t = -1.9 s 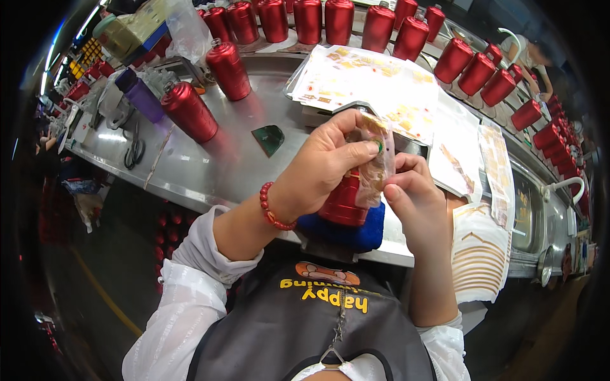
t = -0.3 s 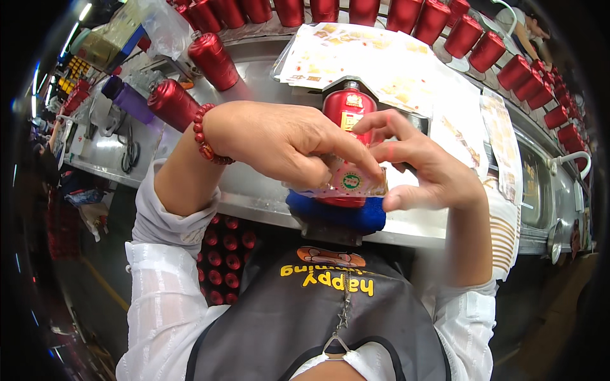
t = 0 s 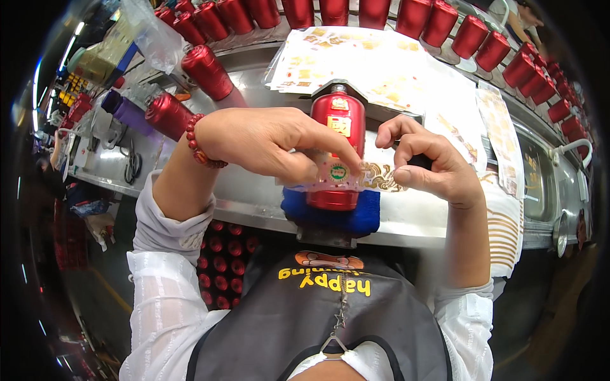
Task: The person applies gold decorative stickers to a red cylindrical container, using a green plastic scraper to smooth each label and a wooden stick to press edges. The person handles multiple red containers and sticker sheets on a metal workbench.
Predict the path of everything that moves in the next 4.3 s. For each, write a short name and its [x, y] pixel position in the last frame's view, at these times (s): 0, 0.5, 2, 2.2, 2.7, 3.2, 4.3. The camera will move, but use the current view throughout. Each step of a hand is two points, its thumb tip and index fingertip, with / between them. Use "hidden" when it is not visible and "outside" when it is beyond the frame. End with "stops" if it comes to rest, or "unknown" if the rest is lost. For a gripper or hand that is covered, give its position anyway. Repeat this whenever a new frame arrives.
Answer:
gold dragon sticker with green seal: [338, 172] [433, 65] [336, 191] [342, 180] stops
green plastic scraper: [419, 161] [493, 118] hidden hidden hidden hidden hidden
left hand: [309, 175]/[356, 173] [388, 50]/[379, 58] [313, 185]/[306, 189] [315, 169]/[309, 177] [319, 170]/[308, 177] [319, 172]/[306, 176] [336, 176]/[312, 137]
right hand: [395, 185]/[402, 179] [474, 72]/[471, 78] [384, 188]/[405, 190] [379, 179]/[398, 184] [377, 181]/[397, 184] [375, 181]/[395, 185] [352, 179]/[373, 173]

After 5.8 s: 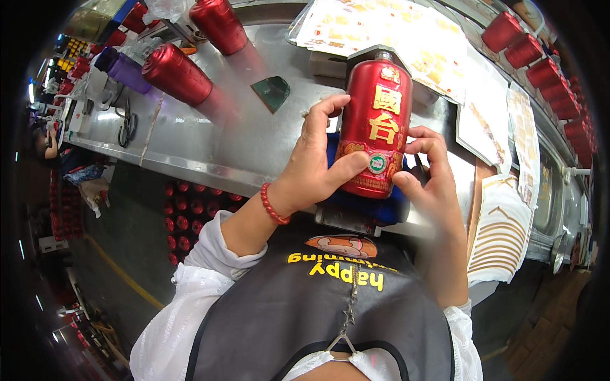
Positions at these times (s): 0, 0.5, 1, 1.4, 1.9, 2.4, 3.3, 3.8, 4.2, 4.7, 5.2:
gold dragon sticker with green seal: [377, 164] [376, 162] [375, 161] [374, 158] [379, 161] [372, 162] [364, 158] [365, 157] [373, 160] [350, 154] [364, 158]
green plastic scraper: hidden hidden hidden hidden hidden hidden hidden [422, 163] [415, 181] [387, 173] [421, 149]
left hand: [370, 169]/[342, 100] [355, 164]/[347, 101] [354, 198]/[341, 117] [359, 200]/[343, 139] [366, 201]/[348, 139] [369, 196]/[344, 123] [369, 199]/[337, 119] [366, 197]/[334, 119] [361, 197]/[361, 156] [361, 195]/[339, 127] [363, 189]/[339, 118]
right hand: [389, 178]/[410, 147] [383, 201]/[391, 168] [387, 198]/[393, 166] [389, 198]/[392, 167] [389, 197]/[391, 168] [382, 200]/[389, 165] [383, 199]/[394, 161] [418, 150]/[423, 141] [419, 165]/[422, 150] [399, 155]/[405, 142] [399, 164]/[402, 145]

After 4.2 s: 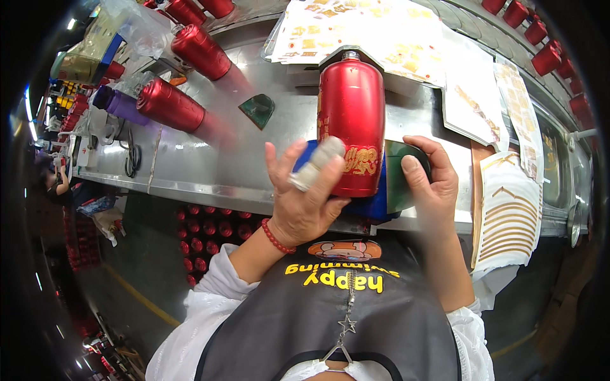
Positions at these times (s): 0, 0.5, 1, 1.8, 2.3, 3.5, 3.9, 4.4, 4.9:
gold dragon sticker with green seal: [356, 159] [334, 157] [349, 158] [353, 159] [357, 159] [361, 156] [365, 155] [361, 159] [364, 155]
green plastic scraper: [404, 174] [373, 170] [402, 140] [413, 157] [418, 145] [394, 173] [395, 172] [400, 177] [400, 182]
left hand: [350, 198]/[343, 157] [352, 196]/[318, 132] [353, 189]/[317, 124] [356, 197]/[315, 124] [354, 196]/[316, 125] [351, 186]/[315, 115] [347, 160]/[319, 109] [332, 171]/[343, 145] [321, 172]/[347, 166]
right hand: [405, 158]/[407, 141] [382, 150]/[387, 136] [383, 160]/[380, 139] [402, 149]/[404, 146] [405, 146]/[411, 139] [398, 152]/[399, 149] [402, 152]/[401, 148] [405, 159]/[405, 149] [396, 169]/[398, 151]

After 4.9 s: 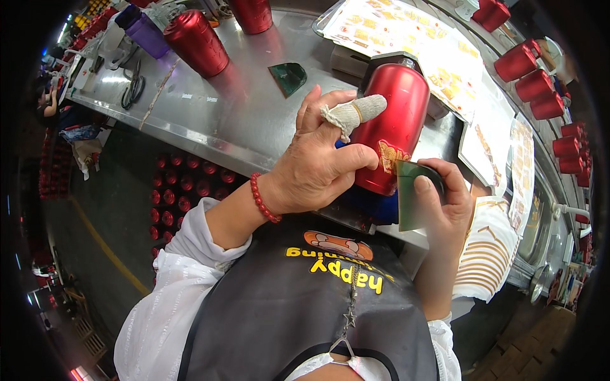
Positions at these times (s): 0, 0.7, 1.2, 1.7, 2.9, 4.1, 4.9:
gold dragon sticker with green seal: [392, 157] [396, 160] [393, 161] [391, 156] [394, 157] [394, 160] [377, 154]
green plastic scraper: [415, 192] [415, 194] [416, 195] [414, 191] [410, 191] [416, 186] [399, 169]
left hand: [343, 159]/[374, 161] [373, 159]/[375, 158] [368, 155]/[371, 149] [367, 158]/[364, 132] [381, 167]/[379, 147] [370, 193]/[382, 155] [371, 194]/[359, 120]
right hand: [416, 179]/[421, 163] [420, 178]/[421, 166] [420, 180]/[422, 168] [416, 177]/[422, 163] [414, 175]/[417, 164] [423, 172]/[427, 163] [407, 156]/[416, 141]

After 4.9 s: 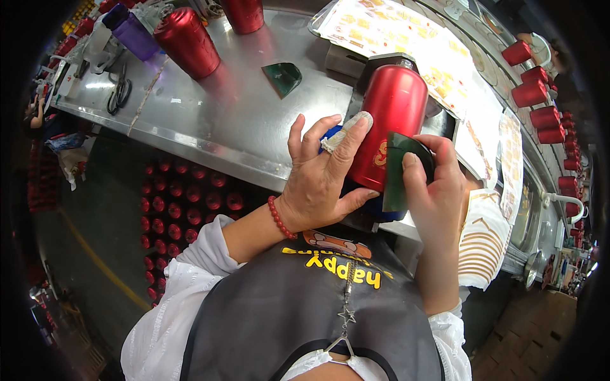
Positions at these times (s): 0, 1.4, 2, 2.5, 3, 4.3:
gold dragon sticker with green seal: [380, 154] [388, 158] [385, 159] [388, 164] [389, 160] [361, 147]
green plastic scraper: [402, 169] [414, 176] [415, 181] [414, 179] [419, 183] [397, 174]
left hand: [374, 193]/[364, 122] [353, 191]/[365, 137] [366, 214]/[396, 192] [401, 145]/[421, 122] [401, 139]/[420, 116] [363, 187]/[352, 115]
right hand: [410, 155]/[418, 142] [421, 168]/[424, 157] [417, 171]/[421, 161] [421, 171]/[425, 162] [428, 175]/[432, 164] [412, 161]/[413, 150]

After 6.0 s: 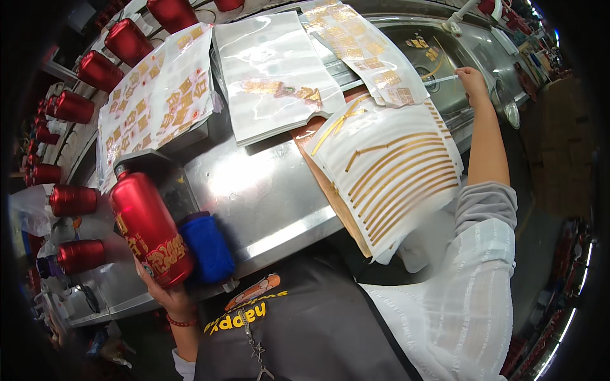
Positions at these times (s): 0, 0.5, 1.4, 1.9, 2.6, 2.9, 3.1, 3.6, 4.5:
gold dragon sticker with green seal: [162, 257] [166, 265] [162, 243] [155, 240] [162, 241] [167, 243] [173, 243] [171, 247] [164, 249]
green plastic scraper: hidden hidden hidden hidden [382, 153] [394, 150] [357, 172] hidden hidden
thin gold strip sticker: [391, 143] [391, 143] [391, 143] [391, 143] [358, 158] [367, 150] [324, 177] [207, 268] [177, 273]
left hand: [172, 277]/[136, 252] [170, 280]/[137, 258] [177, 269]/[136, 243] [170, 267]/[136, 241] [176, 268]/[137, 242] [191, 262]/[139, 238] [198, 261]/[134, 237] [199, 268]/[139, 236] [176, 274]/[173, 271]
right hand: [454, 71]/[454, 72] [441, 65]/[443, 70] [407, 135]/[399, 130] [423, 138]/[416, 129] [373, 150]/[374, 148] [378, 151]/[380, 149] [335, 175]/[339, 174] [224, 261]/[216, 259] [190, 264]/[196, 258]

